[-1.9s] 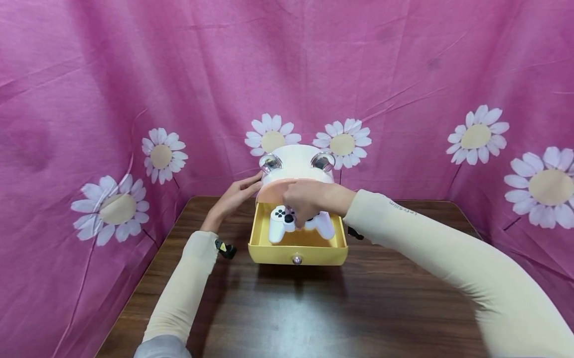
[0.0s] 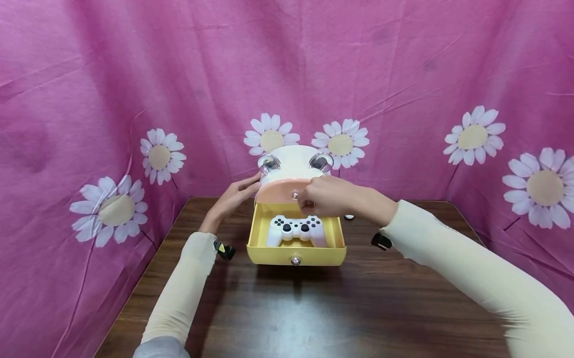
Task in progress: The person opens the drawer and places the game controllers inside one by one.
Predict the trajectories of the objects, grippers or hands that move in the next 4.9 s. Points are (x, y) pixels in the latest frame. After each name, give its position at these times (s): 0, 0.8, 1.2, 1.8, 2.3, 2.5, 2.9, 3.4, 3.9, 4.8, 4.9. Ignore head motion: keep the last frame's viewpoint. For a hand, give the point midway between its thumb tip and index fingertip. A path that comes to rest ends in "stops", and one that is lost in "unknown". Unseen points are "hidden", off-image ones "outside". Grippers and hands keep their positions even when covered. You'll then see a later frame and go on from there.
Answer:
white game controller: (296, 229) (296, 229) (296, 229) (296, 229) (296, 229) (296, 229) (297, 226) (295, 212) hidden hidden hidden
yellow drawer: (296, 242) (296, 242) (296, 242) (296, 242) (296, 242) (297, 242) (297, 238) (296, 225) (295, 216) stops
right hand: (313, 214) (321, 258) (311, 272) (299, 270) (302, 272) (303, 273) (304, 268) (303, 245) (303, 230) (302, 222) (301, 222)

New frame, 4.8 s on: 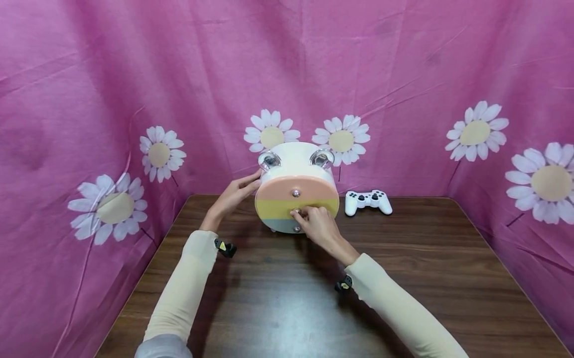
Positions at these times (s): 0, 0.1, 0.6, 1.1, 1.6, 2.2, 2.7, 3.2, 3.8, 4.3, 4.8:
pale green drawer: (294, 226) (294, 226) (294, 226) (294, 226) (294, 226) (296, 226) (295, 226) (296, 230) (297, 239) (298, 243) (297, 248)
right hand: (303, 220) (302, 220) (306, 227) (305, 234) (302, 237) (303, 236) (303, 236) (302, 244) (305, 260) (306, 272) (307, 282)

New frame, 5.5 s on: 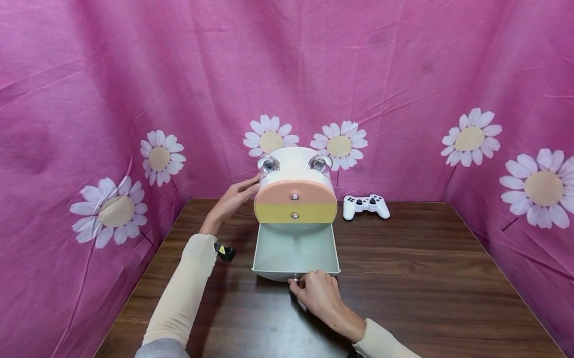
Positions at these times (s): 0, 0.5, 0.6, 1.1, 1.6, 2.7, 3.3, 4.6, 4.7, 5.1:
right hand: (303, 292) (303, 292) (304, 292) (330, 260) (366, 211) (373, 198) (372, 208) (376, 215) (378, 214) (379, 209)

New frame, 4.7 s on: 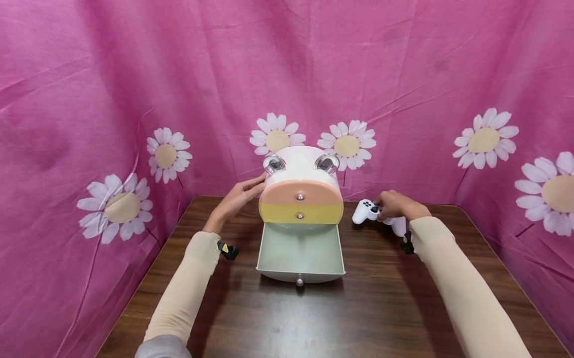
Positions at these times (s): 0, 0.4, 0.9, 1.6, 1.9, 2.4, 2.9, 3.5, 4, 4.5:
white game controller: (380, 215) (384, 211) (384, 208) (378, 209) (370, 213) (354, 215) (335, 216) (318, 223) (310, 235) (305, 243)
right hand: (386, 216) (387, 211) (385, 209) (385, 215) (378, 218) (362, 220) (344, 220) (324, 227) (314, 240) (310, 248)

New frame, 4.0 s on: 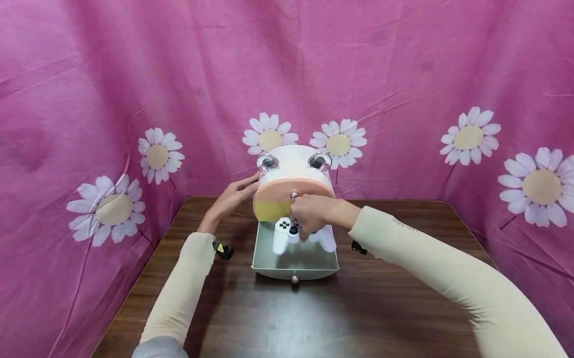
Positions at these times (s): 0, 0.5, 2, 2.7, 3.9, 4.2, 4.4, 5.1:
white game controller: (304, 232) (300, 240) (295, 243) stops
right hand: (308, 237) (304, 245) (303, 241) (313, 236) (307, 291) (300, 291) (296, 290) (295, 284)

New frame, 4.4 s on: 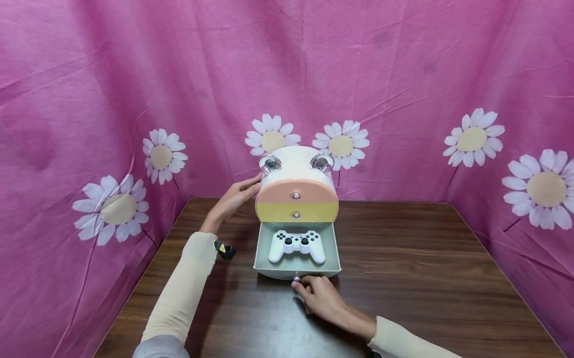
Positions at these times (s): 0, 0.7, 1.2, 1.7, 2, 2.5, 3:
white game controller: (297, 244) (297, 244) (297, 238) (297, 234) (296, 227) (296, 224) hidden
pale green drawer: (297, 255) (297, 254) (298, 251) (297, 246) (297, 240) (297, 234) (297, 230)
right hand: (298, 290) (297, 284) (298, 276) (298, 268) (298, 257) (298, 246) (299, 238)

